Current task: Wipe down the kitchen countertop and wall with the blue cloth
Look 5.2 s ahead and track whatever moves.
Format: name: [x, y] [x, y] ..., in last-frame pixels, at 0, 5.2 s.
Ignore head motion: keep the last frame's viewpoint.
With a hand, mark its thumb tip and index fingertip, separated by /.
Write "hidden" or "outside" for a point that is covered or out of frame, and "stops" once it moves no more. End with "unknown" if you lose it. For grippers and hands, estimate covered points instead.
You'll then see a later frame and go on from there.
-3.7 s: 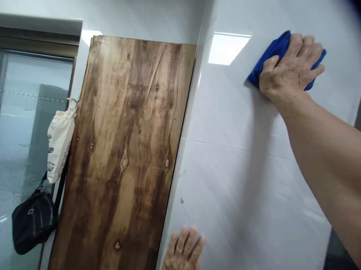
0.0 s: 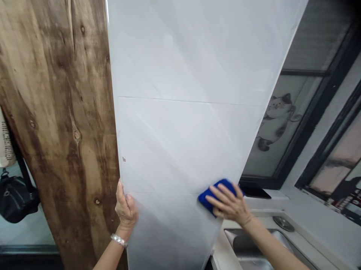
blue cloth: [217, 197] [127, 254]
left hand: [129, 196]/[118, 185] outside
right hand: [214, 205]/[204, 201] outside

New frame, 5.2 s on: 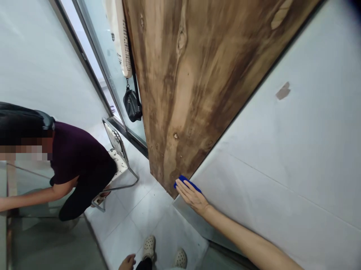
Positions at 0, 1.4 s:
left hand: [143, 250]/[141, 253] [276, 151]/[270, 113]

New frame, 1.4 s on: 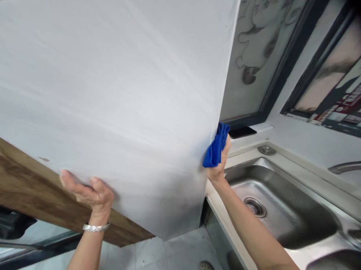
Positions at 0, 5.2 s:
blue cloth: [216, 146] outside
left hand: [96, 178]/[64, 173] [211, 232]/[216, 218]
right hand: [216, 152]/[227, 134] outside

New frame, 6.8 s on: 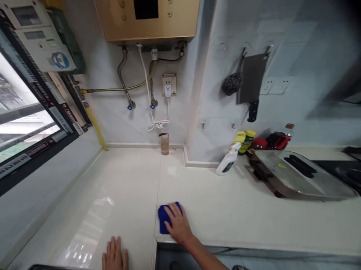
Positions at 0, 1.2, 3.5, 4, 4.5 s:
blue cloth: [170, 217] [174, 163] [236, 153] [233, 159] [245, 181]
left hand: [122, 251]/[119, 238] [157, 185]/[154, 175] unknown
right hand: [165, 221]/[164, 206] [171, 166]/[171, 159] [236, 153]/[240, 151] [230, 158]/[229, 153] [241, 181]/[240, 173]

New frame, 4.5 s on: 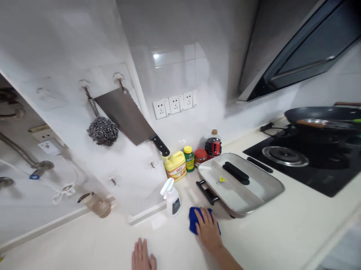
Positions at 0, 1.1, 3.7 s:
blue cloth: [202, 221] [177, 262] [118, 222]
right hand: [198, 224]/[194, 211] [175, 269]/[176, 245] unknown

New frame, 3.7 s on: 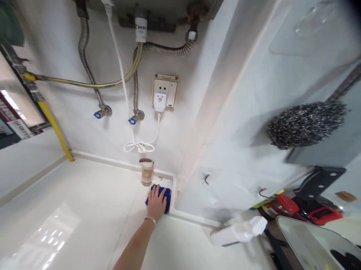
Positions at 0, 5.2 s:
blue cloth: [159, 198] [55, 184]
left hand: [164, 198]/[166, 189] [57, 181]/[55, 177]

